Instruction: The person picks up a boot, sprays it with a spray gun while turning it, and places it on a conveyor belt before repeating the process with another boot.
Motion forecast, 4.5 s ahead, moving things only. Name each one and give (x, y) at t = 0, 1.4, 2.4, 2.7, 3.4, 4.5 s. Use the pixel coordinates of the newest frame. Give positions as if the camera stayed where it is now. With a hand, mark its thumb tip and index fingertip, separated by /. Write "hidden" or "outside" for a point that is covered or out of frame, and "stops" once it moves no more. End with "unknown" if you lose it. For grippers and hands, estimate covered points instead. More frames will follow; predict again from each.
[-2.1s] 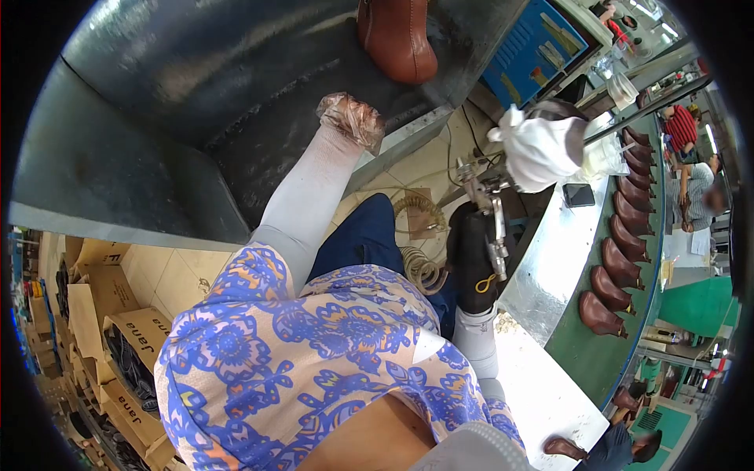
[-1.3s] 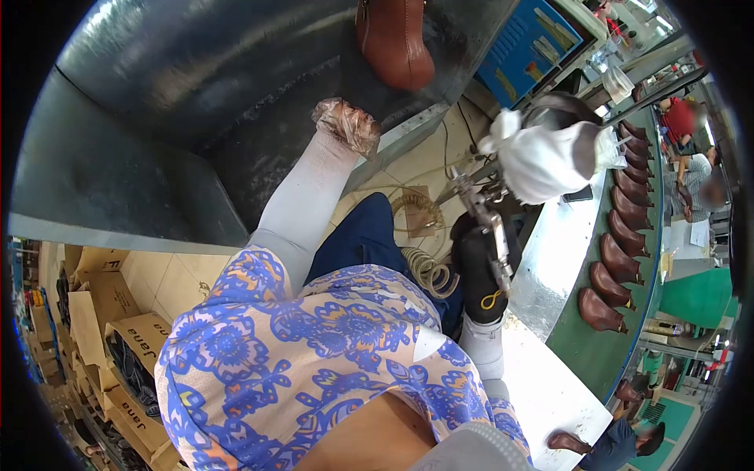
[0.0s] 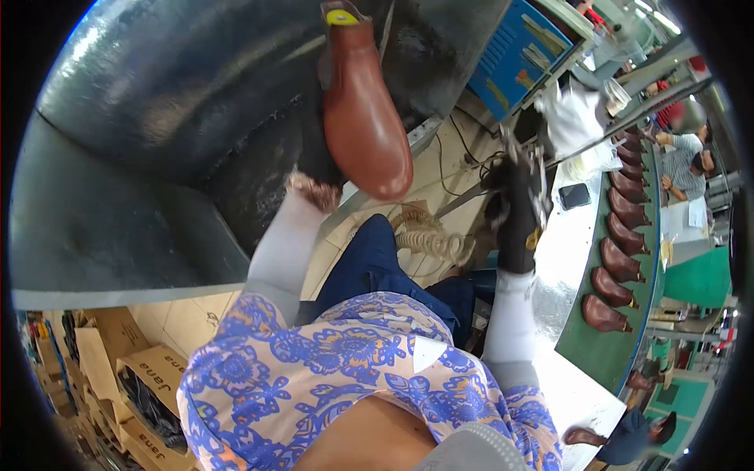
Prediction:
spray gun with cloth-wrapped cup: (534, 165) (488, 228) (479, 220) (523, 180) (518, 197) (502, 221)
brown leather ankle boot: (363, 108) (371, 66) (358, 72) (337, 88) (351, 81) hidden
left hand: (321, 105)/(347, 94) (313, 37)/(342, 23) (302, 53)/(334, 31) (318, 80)/(356, 62) (309, 38)/(343, 25) unknown
right hand: (518, 170)/(499, 168) (467, 257)/(470, 242) (469, 253)/(473, 235) (521, 208)/(508, 201) (502, 230)/(510, 216) (488, 258)/(502, 238)

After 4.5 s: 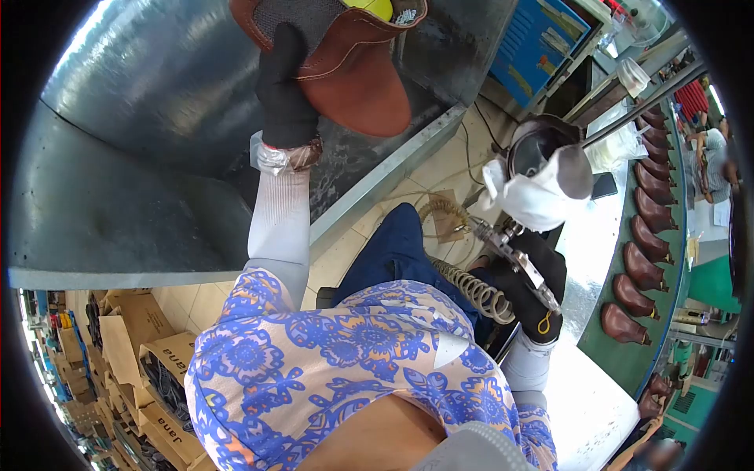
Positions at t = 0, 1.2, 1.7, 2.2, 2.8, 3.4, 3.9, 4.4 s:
spray gun with cloth-wrapped cup: (507, 235) (614, 273) (597, 286) (598, 287) (598, 287) (598, 287) (595, 285) (591, 282)
brown leather ankle boot: hidden (459, 117) (531, 226) (576, 380) (605, 435) stops
brown leather ankle boot: (623, 325) (623, 325) (623, 325) (623, 325) (623, 325) (630, 347) (624, 277) (463, 124)
right hand: (491, 275)/(505, 255) (605, 264)/(603, 258) (587, 281)/(585, 286) (609, 391)/(613, 396) (645, 400)/(654, 404) (640, 353)/(641, 351) (626, 340)/(659, 315) (577, 283)/(580, 276)

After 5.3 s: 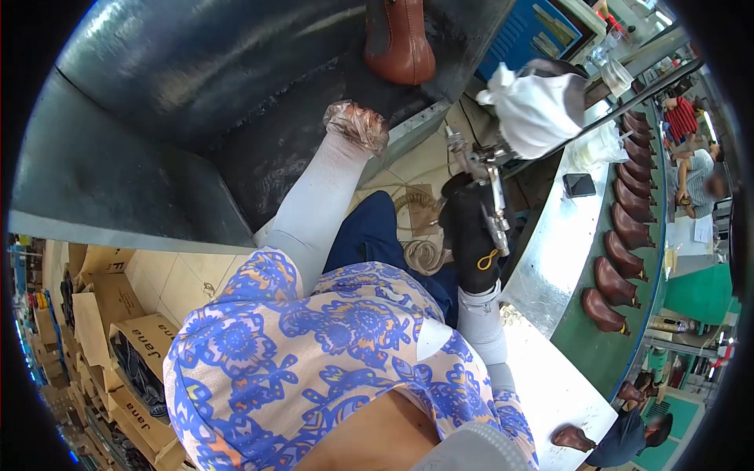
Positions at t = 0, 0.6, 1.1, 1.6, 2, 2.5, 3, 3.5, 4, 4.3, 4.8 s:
spray gun with cloth-wrapped cup: (492, 168) (485, 182) (496, 189) (508, 186) (515, 184) (516, 185) (500, 159) (511, 66) (512, 17) (518, 26) (484, 132)
brown leather ankle boot: hidden hidden hidden hidden hidden hidden hidden (397, 44) (381, 42) (392, 86) (387, 34)
right hand: (461, 193)/(459, 189) (465, 211)/(458, 205) (462, 226)/(465, 221) (472, 219)/(481, 210) (477, 222)/(487, 212) (494, 212)/(495, 208) (485, 191)/(485, 189) (476, 95)/(478, 97) (494, 28)/(489, 34) (501, 38)/(491, 40) (478, 159)/(468, 170)

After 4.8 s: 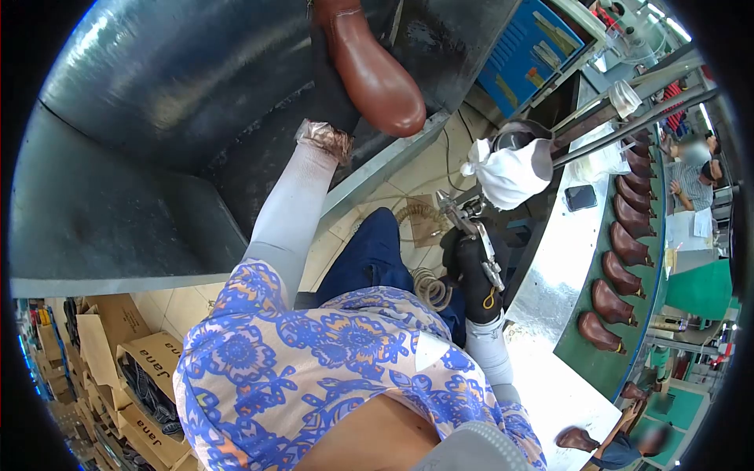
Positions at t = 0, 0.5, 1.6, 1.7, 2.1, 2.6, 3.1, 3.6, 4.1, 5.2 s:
spray gun with cloth-wrapped cup: (474, 212) (510, 241) (507, 220) (550, 205) (538, 207) (532, 221) (510, 209) (500, 230) (520, 232) (608, 274)
brown leather ankle boot: (371, 71) (386, 73) (377, 57) (376, 67) (365, 101) (381, 91) (347, 64) (359, 67) (373, 66) (489, 115)
left hand: (319, 43)/(348, 34) (345, 39)/(364, 25) (308, 45)/(340, 18) (306, 41)/(343, 17) (331, 55)/(381, 41) (326, 46)/(384, 34) (280, 22)/outside (292, 23)/outside (292, 22)/outside (461, 89)/(488, 81)
right hand: (467, 238)/(458, 243) (489, 271)/(488, 254) (482, 251)/(485, 235) (512, 237)/(507, 226) (534, 242)/(523, 227) (515, 249)/(521, 237) (490, 251)/(504, 239) (482, 269)/(497, 244) (490, 270)/(509, 254) (603, 267)/(598, 261)

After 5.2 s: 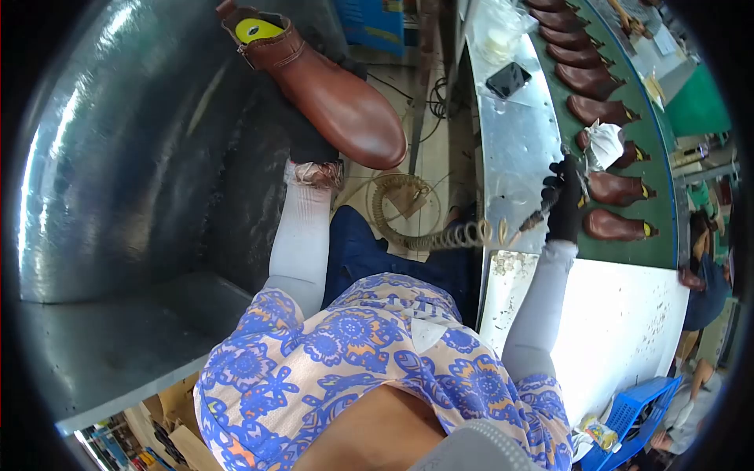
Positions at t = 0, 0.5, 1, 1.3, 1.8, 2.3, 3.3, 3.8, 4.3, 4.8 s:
spray gun with cloth-wrapped cup: (580, 168) (560, 175) (564, 181) (564, 181) (564, 181) (564, 181) (543, 153) (374, 184) (421, 163) (389, 210)
brown leather ankle boot: (326, 97) (458, 140) (601, 268) (645, 317) (657, 322) stops
brown leather ankle boot: (617, 226) (617, 226) (617, 226) (617, 226) (617, 226) (665, 195) (287, 123) (249, 83) (242, 91) (242, 89)
left hand: (279, 100)/(297, 71) (485, 174)/(495, 196) (576, 264)/(582, 253) (560, 247)/(570, 231) (515, 196)/(516, 178) (526, 199)/(540, 172) (238, 114)/(257, 90) (200, 119)/(224, 90) (188, 129)/(214, 92) (185, 121)/(214, 79)
right hand: (567, 164)/(559, 159) (546, 172)/(547, 175) (619, 275)/(624, 271) (666, 307)/(660, 317) (637, 230)/(644, 212) (669, 231)/(682, 221) (533, 151)/(528, 146) (369, 220)/(371, 223) (392, 206)/(395, 196) (375, 240)/(379, 226)

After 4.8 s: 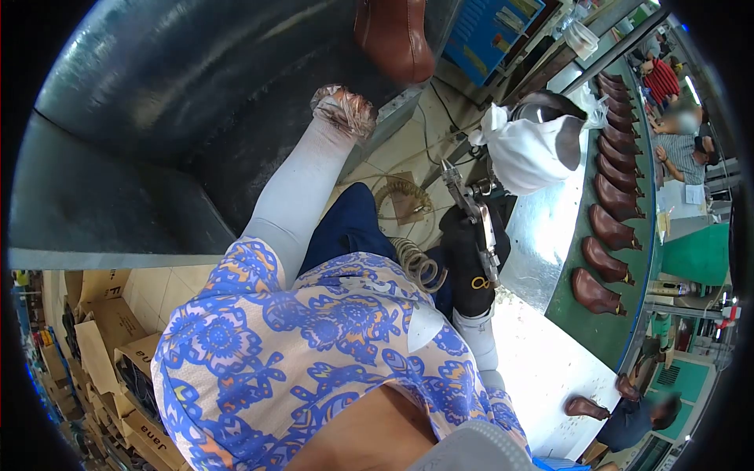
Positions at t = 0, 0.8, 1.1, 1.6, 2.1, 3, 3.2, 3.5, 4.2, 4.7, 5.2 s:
spray gun with cloth-wrapped cup: (481, 200) (545, 73) (511, 5) (467, 131) (458, 155) (492, 137) (499, 149) (502, 110) (499, 146) (457, 134) (458, 164)
brown leather ankle boot: (395, 39) (383, 36) (379, 113) (340, 26) (354, 28) (353, 6) (327, 24) (324, 42) (328, 40) (323, 10) (337, 4)
left hand: (340, 24)/(387, 14) (329, 43)/(395, 22) (394, 98)/(417, 78) (289, 6)/outside (301, 8)/outside outside outside (308, 11)/outside outside outside outside
right hand: (456, 217)/(460, 209) (516, 76)/(506, 76) (499, 25)/(485, 18) (449, 157)/(441, 158) (439, 180)/(441, 171) (459, 169)/(455, 160) (483, 172)/(482, 169) (492, 140)/(487, 139) (480, 175)/(485, 167) (446, 161)/(458, 150) (446, 191)/(465, 175)

